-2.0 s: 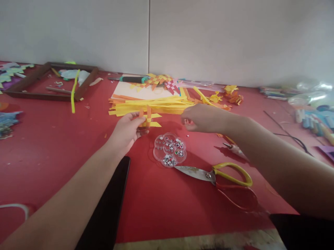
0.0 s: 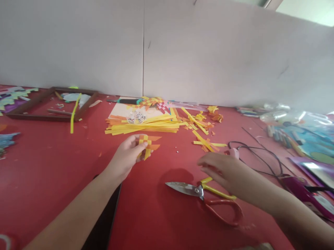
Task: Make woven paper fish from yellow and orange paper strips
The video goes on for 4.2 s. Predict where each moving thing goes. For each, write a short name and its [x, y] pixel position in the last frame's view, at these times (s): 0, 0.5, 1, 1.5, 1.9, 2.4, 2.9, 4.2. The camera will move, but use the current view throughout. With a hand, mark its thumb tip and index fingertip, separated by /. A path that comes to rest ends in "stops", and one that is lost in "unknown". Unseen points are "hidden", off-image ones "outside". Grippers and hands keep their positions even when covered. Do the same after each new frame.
woven yellow and orange paper fish: [146, 146] [148, 147] [157, 150] [164, 161] stops
pink hot glue gun: [234, 153] [229, 166] [222, 167] [214, 169] [208, 176] stops
left hand: [149, 142]/[145, 140] [150, 144]/[150, 137] [157, 147]/[157, 148] [165, 158]/[161, 163] [165, 159]/[162, 165] [167, 162]/[163, 168] [167, 161]/[162, 168] [166, 161]/[164, 165]
right hand: [204, 164]/[200, 169] [232, 161]/[219, 161] unknown

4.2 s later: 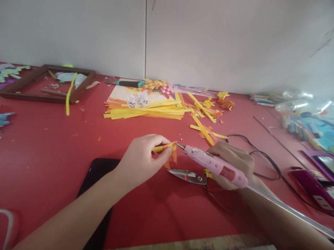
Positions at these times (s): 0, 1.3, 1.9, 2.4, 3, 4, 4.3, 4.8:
woven yellow and orange paper fish: [169, 149] [164, 144] [166, 144] [168, 145] [170, 147] [172, 151] stops
pink hot glue gun: [216, 166] [240, 152] stops
tiny googly eye: [182, 139] [182, 139] [181, 138] [181, 137] [180, 143] [177, 148] [177, 148] hidden
left hand: [170, 147]/[167, 152] [166, 141]/[162, 141] [167, 141]/[164, 143] [168, 142]/[165, 143] [169, 144]/[167, 146] [172, 151]/[173, 155] stops
right hand: [209, 163]/[208, 159] [204, 141]/[200, 140] [182, 139]/[182, 141] [182, 136]/[181, 138] [183, 143]/[180, 144] [179, 147]/[179, 149] [179, 147]/[179, 149] [182, 142]/[179, 149]

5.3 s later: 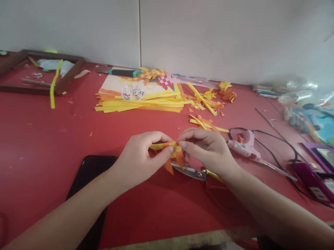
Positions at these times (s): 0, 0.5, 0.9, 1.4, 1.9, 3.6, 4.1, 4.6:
woven yellow and orange paper fish: [173, 148] [173, 148] [173, 149] [174, 149] [176, 154] [165, 134] [165, 135] [174, 137]
pink hot glue gun: [245, 147] [245, 147] [245, 147] [245, 147] [245, 147] hidden hidden [229, 179]
left hand: [173, 147]/[172, 151] [173, 147]/[172, 151] [173, 148]/[172, 151] [175, 147]/[172, 142] [178, 150]/[173, 141] [163, 130]/[157, 130] [166, 139]/[165, 137] [167, 140]/[166, 136]
right hand: [178, 142]/[178, 144] [178, 143]/[178, 146] [178, 143]/[179, 147] [186, 134]/[179, 129] [185, 145]/[185, 144] unknown

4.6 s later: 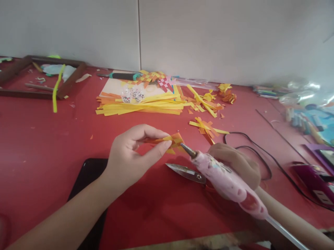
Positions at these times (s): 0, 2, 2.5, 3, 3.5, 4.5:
woven yellow and orange paper fish: [172, 141] [170, 143] [170, 143] [170, 143] [163, 136] [167, 137]
pink hot glue gun: [229, 183] hidden hidden [224, 178] [257, 163] [262, 157]
left hand: [165, 143]/[164, 139] [166, 145]/[168, 144] [166, 145]/[167, 144] [165, 147]/[168, 146] [161, 132]/[154, 130] [162, 134]/[153, 135]

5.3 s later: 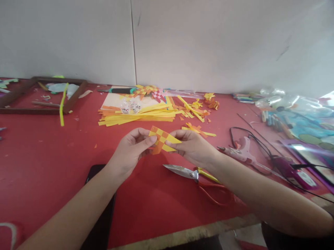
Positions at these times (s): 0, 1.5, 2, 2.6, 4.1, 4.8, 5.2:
woven yellow and orange paper fish: [161, 139] [160, 143] [167, 155] [168, 159] [171, 159] stops
tiny googly eye: hidden [172, 134] [173, 148] [169, 153] [172, 151] [172, 152] [174, 152]
left hand: [157, 137]/[150, 139] [160, 141]/[152, 143] [168, 152]/[163, 154] [168, 157]/[164, 158] [171, 156]/[164, 158] stops
right hand: [165, 143]/[167, 141] [174, 133]/[176, 135] [173, 149]/[174, 148] [169, 155]/[171, 151] [172, 150]/[170, 152] [173, 151]/[172, 156] [179, 149]/[172, 152]

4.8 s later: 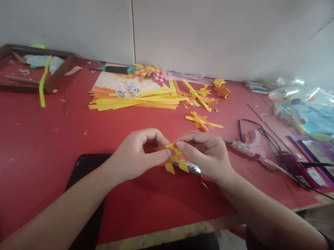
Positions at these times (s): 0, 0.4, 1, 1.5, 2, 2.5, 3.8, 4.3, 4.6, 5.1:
woven yellow and orange paper fish: [173, 154] [174, 154] [172, 158] [169, 146] [169, 147] [167, 147] [166, 154] [166, 153] [170, 145] [174, 146]
tiny googly eye: [175, 144] [178, 145] [178, 147] [176, 144] [174, 140] [173, 137] hidden [173, 145] hidden hidden
left hand: [172, 152]/[166, 152] [174, 152]/[166, 153] [174, 152]/[167, 154] [168, 146]/[168, 148] [168, 147]/[168, 150] [170, 139]/[166, 143] [169, 148]/[166, 151] [170, 148]/[167, 150] [173, 149]/[168, 144] [165, 147]/[170, 149]
right hand: [177, 143]/[175, 149] [185, 141]/[176, 144] [188, 139]/[189, 131] [183, 146]/[189, 152] [183, 147]/[189, 153] [189, 134]/[183, 140] [170, 143]/[172, 152] [174, 142]/[172, 148] [176, 142]/[175, 144] [180, 148]/[180, 147]

